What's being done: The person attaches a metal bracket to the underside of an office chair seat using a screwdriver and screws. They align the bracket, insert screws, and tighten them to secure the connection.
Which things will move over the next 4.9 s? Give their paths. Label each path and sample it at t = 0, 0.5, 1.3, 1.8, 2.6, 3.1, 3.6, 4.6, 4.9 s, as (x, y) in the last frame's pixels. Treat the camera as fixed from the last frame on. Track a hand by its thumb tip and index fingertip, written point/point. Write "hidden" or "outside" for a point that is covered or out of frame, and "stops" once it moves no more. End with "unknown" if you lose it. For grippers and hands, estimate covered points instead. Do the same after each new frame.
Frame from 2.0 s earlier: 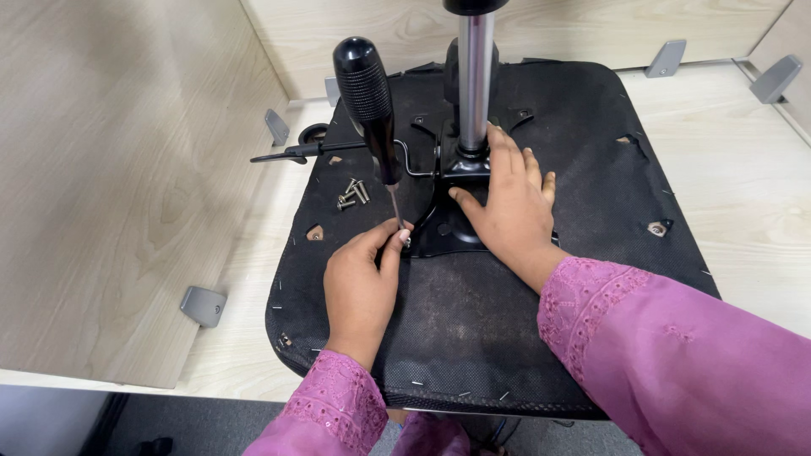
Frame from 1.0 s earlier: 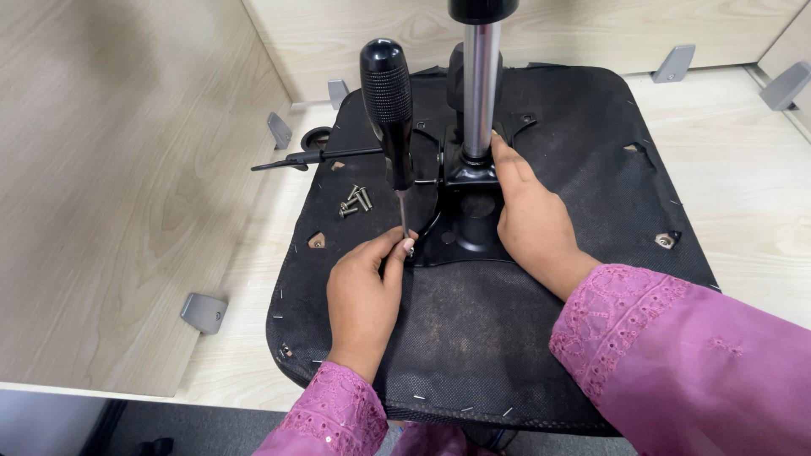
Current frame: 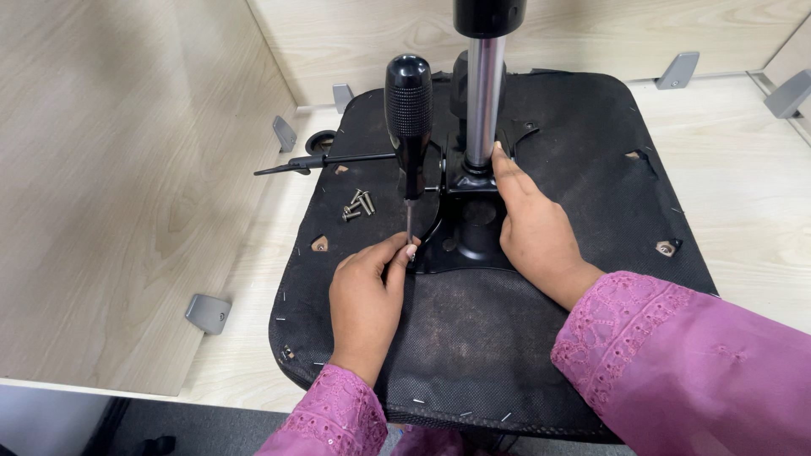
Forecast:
black-handled screwdriver: (409, 152) (404, 147) (390, 145) (391, 149) (388, 150) (385, 151) (386, 149) (377, 147) (377, 146)
right hand: (516, 211)/(498, 145) (517, 210)/(498, 148) (515, 216)/(519, 207) (516, 215)/(522, 209) (515, 214)/(517, 208) (515, 215)/(520, 211) (530, 217)/(528, 198) (556, 274)/(548, 237) (555, 275)/(549, 239)

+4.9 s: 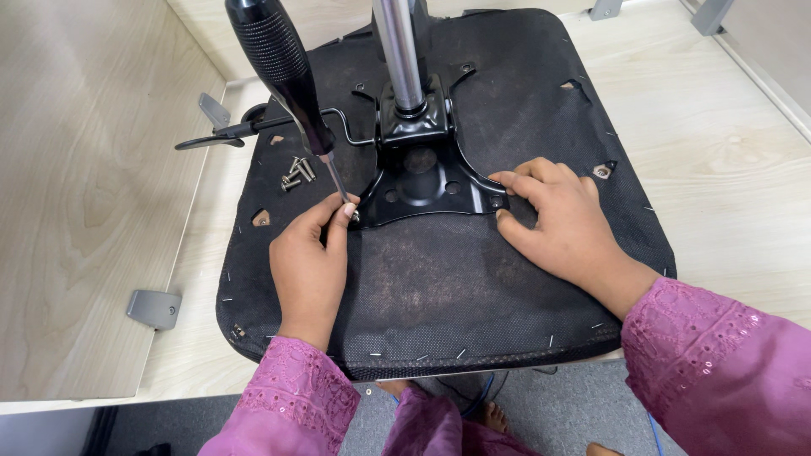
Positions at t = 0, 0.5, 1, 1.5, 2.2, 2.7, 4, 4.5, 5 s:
black-handled screwdriver: (304, 106) (308, 106) (317, 105) (316, 105) (319, 110) (316, 110) (425, 54) (516, 120) (520, 106)
left hand: (349, 205)/(348, 195) (350, 206)/(349, 196) (350, 206)/(351, 196) (351, 206)/(352, 196) (350, 207)/(351, 197) (351, 207)/(350, 195) (352, 209)/(343, 209) (311, 207)/(318, 192) (320, 208)/(326, 193)
right hand: (504, 217)/(495, 183) (501, 218)/(496, 185) (502, 220)/(497, 188) (502, 222)/(497, 189) (503, 193)/(500, 184) (499, 193)/(496, 170) (427, 99)/(421, 56) (553, 124)/(525, 111) (549, 125)/(549, 103)

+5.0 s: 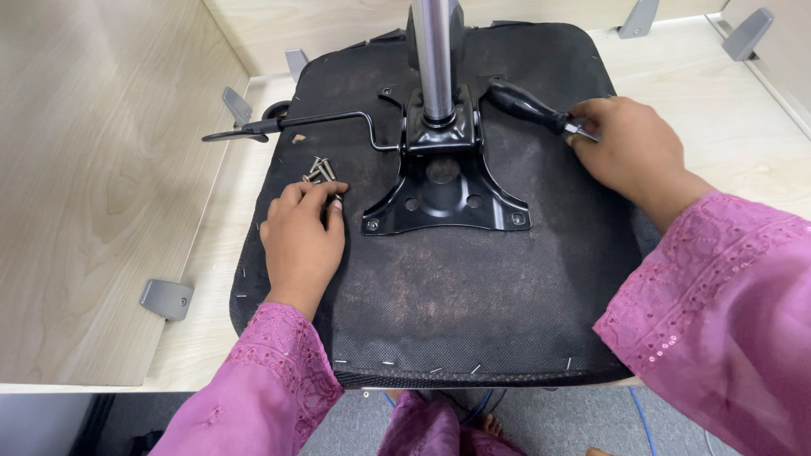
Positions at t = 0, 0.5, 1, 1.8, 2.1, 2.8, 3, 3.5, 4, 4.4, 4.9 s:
black-handled screwdriver: (547, 118) (532, 130) stops
left hand: (337, 205)/(344, 190) (362, 202)/(360, 181) (382, 205)/(381, 199) (383, 206)/(383, 200) (382, 205)/(383, 201) (352, 206)/(367, 200) (359, 209)/(370, 203) stops
right hand: (575, 139)/(576, 117) (540, 149)/(558, 107) (479, 165)/(490, 130) (479, 160)/(484, 130) (479, 162)/(485, 130) (519, 208)/(511, 190) (525, 210)/(518, 193) (526, 202)/(525, 196) stops

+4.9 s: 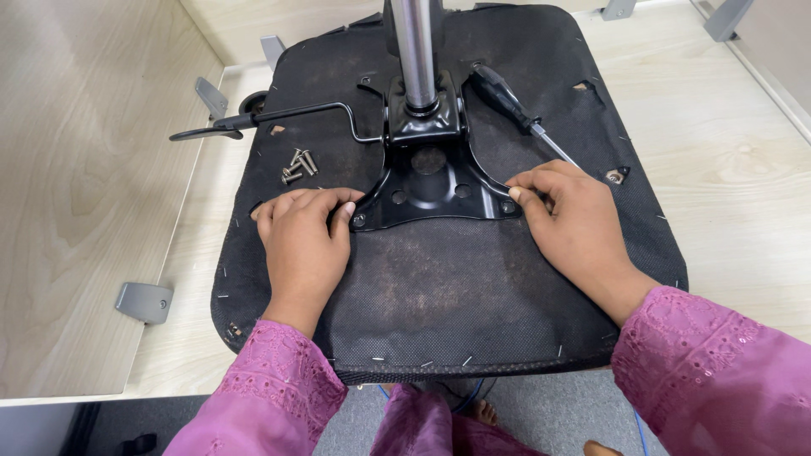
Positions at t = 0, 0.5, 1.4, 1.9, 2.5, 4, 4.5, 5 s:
black-handled screwdriver: (522, 119) (522, 119) (522, 119) (522, 119) (522, 119) (491, 102) (464, 81) (417, 75)
left hand: (350, 205)/(356, 201) (352, 206)/(357, 201) (352, 202)/(356, 198) (353, 203)/(359, 199) (353, 204)/(358, 201) (366, 206)/(359, 192) (370, 198)/(363, 185) (363, 220)/(356, 204)
right hand: (516, 191)/(513, 185) (516, 191)/(513, 184) (517, 189)/(513, 182) (519, 189)/(516, 182) (520, 192)/(517, 185) (525, 118)/(517, 104) (460, 94)/(459, 60) (418, 83)/(421, 27)

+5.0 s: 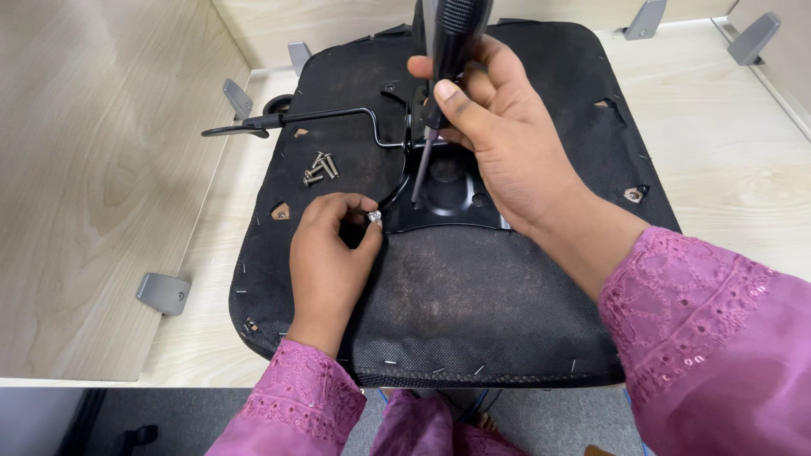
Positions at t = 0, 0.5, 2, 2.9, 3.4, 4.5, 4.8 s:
black-handled screwdriver: (442, 82) (401, 78) (390, 86) (371, 111) (347, 115) (339, 109) (351, 111)
right hand: (444, 90)/(449, 34) (406, 92)/(418, 12) (394, 98)/outside (375, 136)/outside (355, 143)/outside (304, 7)/outside (310, 19)/(327, 3)

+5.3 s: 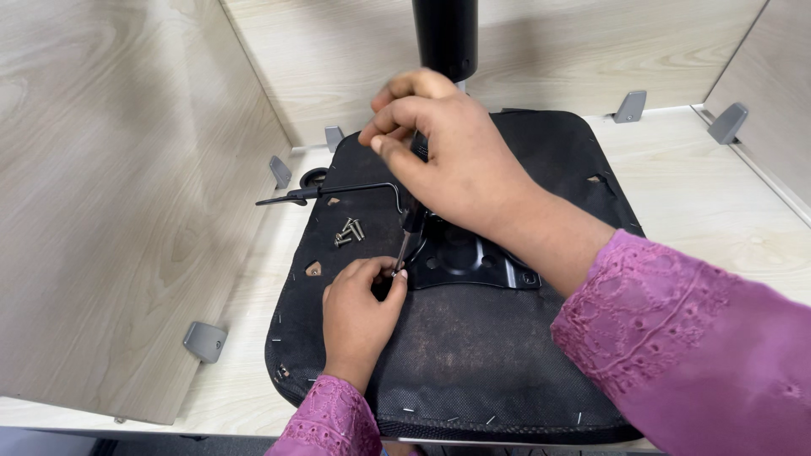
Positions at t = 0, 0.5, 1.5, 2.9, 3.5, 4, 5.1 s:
black-handled screwdriver: (416, 209) (396, 180) (384, 192) (374, 195) (377, 195) (380, 197) (382, 203)
left hand: (402, 274)/(395, 269) (404, 268)/(392, 257) (386, 176)/(349, 135) (391, 171)/(347, 130) (390, 170)/(349, 137) (397, 174)/(352, 142) (397, 172)/(357, 140)
right hand: (371, 136)/(379, 133) (385, 146)/(380, 99) (355, 141)/(361, 109) (351, 136)/(351, 113) (357, 147)/(357, 124) (348, 149)/(353, 130) (349, 159)/(358, 137)

